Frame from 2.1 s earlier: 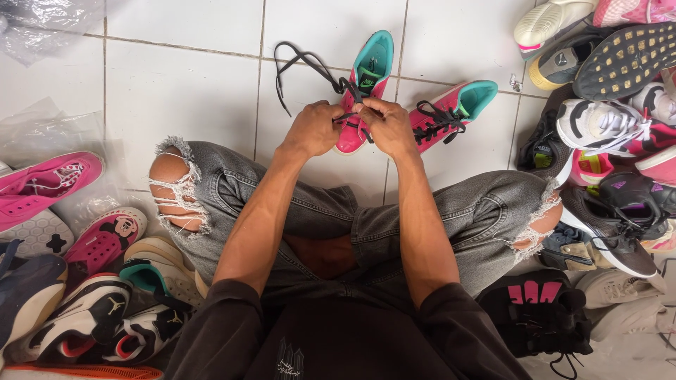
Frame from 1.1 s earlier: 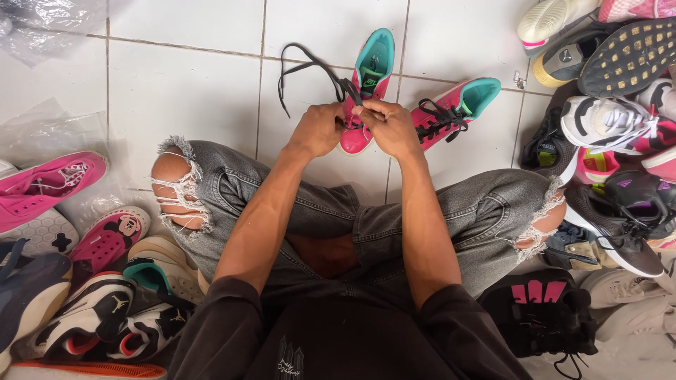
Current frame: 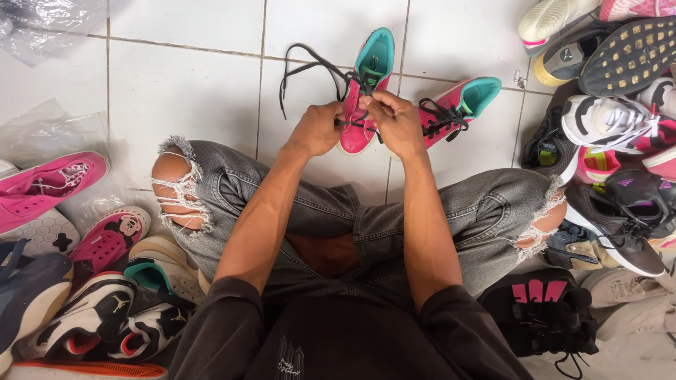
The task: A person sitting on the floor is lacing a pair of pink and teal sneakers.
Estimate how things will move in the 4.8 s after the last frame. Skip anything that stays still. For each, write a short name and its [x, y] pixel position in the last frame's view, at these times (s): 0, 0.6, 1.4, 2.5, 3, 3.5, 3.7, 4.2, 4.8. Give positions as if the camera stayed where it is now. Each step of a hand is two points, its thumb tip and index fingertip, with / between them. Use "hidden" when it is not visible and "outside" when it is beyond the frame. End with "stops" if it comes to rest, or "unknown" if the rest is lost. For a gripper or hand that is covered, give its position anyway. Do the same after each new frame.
left hand: [344, 125]/[342, 123] [339, 122]/[339, 121] [342, 128]/[344, 122] [341, 126]/[339, 122] [341, 106]/[339, 107] [324, 83]/[298, 83] [360, 125]/[358, 115] [361, 110]/[362, 114] [367, 116]/[364, 113]
right hand: [366, 99]/[361, 99] [368, 136]/[380, 127] [375, 134]/[372, 135] [372, 131]/[371, 128] [375, 115]/[378, 114] [400, 80]/[396, 86] [395, 83]/[396, 87] [374, 117]/[365, 93] [362, 116]/[364, 111]

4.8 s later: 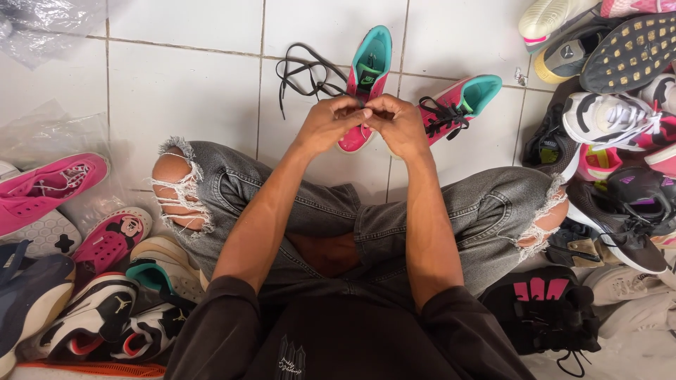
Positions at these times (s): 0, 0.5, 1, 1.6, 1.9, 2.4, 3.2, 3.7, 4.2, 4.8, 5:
black shoelace: [334, 91] [333, 86] [338, 88] [343, 90] [342, 94] [346, 112] [344, 115] [331, 104] stops
left hand: [366, 115]/[363, 111] [333, 72]/[333, 87] [357, 93]/[361, 94] [365, 107]/[368, 107] [374, 126]/[377, 126] [379, 162]/[380, 165] [359, 131]/[370, 127] [337, 115]/[341, 109] stops
right hand: [361, 115]/[363, 110] [370, 138]/[372, 135] [364, 127]/[362, 126] [380, 96]/[371, 93] [366, 107]/[372, 81] [388, 86]/[388, 73] [410, 77]/[409, 71] [363, 115]/[364, 104] [366, 113]/[363, 112] [354, 115]/[350, 112] [353, 117]/[349, 112]

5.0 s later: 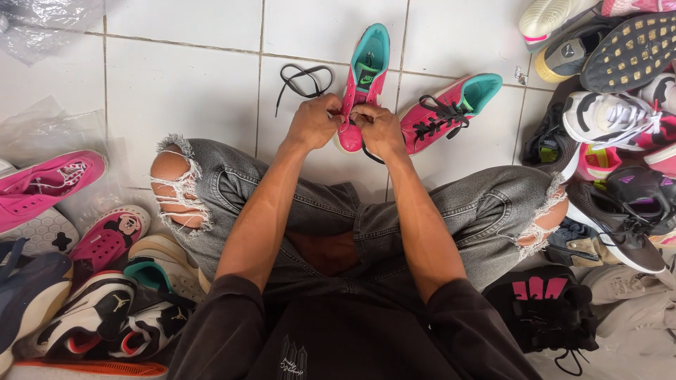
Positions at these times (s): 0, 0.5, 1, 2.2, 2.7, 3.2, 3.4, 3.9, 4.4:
left hand: [341, 117]/[342, 110] [342, 119]/[342, 113] [338, 113]/[340, 112] [316, 75]/[314, 75] [343, 119]/[341, 116] [333, 100]/[334, 106] [329, 93]/[334, 98] [321, 77]/[316, 85] [341, 102]/[337, 99]
right hand: [353, 116]/[350, 111] [348, 118]/[347, 111] [352, 118]/[351, 112] [355, 116]/[352, 121] [356, 126]/[351, 121] [359, 123]/[352, 121] [359, 123]/[352, 121] [374, 122]/[364, 121] [367, 128]/[367, 124]

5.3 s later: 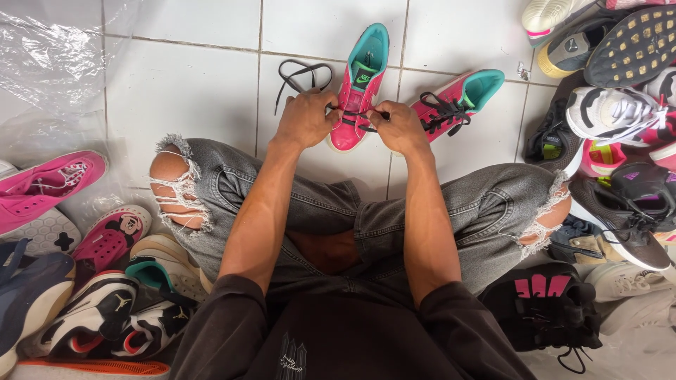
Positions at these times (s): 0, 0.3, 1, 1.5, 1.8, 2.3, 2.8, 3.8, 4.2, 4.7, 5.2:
left hand: [335, 110]/[335, 109] [327, 98]/[323, 109] [322, 95]/[319, 98] [327, 102]/[328, 101] [327, 94]/[328, 98] [317, 81]/[319, 89] [333, 81]/[331, 92] [319, 87]/[317, 97] [316, 78]/[311, 86] [340, 103]/[327, 99] [325, 103]/[323, 105]
right hand: [370, 115]/[371, 119] [357, 117]/[360, 124] [353, 117]/[352, 127] [357, 110]/[355, 123] [356, 111]/[354, 120] [367, 105]/[368, 110] [366, 101]/[363, 106] [361, 108]/[357, 115] [359, 108]/[358, 116] [357, 110]/[362, 118] [355, 107]/[365, 116]

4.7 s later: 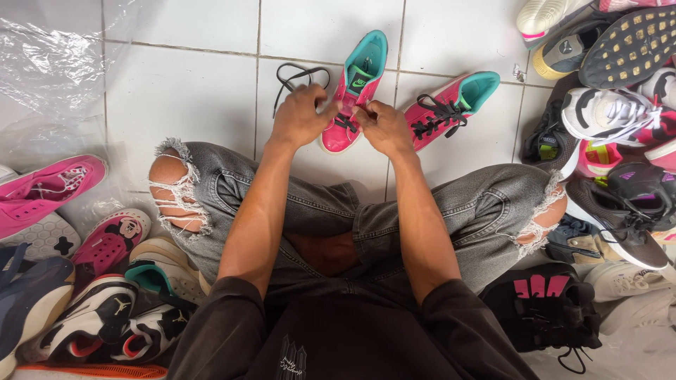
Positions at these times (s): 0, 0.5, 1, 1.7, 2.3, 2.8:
left hand: [338, 106]/[324, 102] [323, 106]/[321, 108] [316, 103]/[315, 104] [319, 111]/[331, 115] [327, 126]/[334, 122] [339, 122]/[335, 113]
right hand: [355, 112]/[360, 121] [353, 109]/[363, 118] [356, 112]/[364, 119] [357, 115]/[365, 121] [359, 114]/[369, 121] [338, 128]/[339, 126]

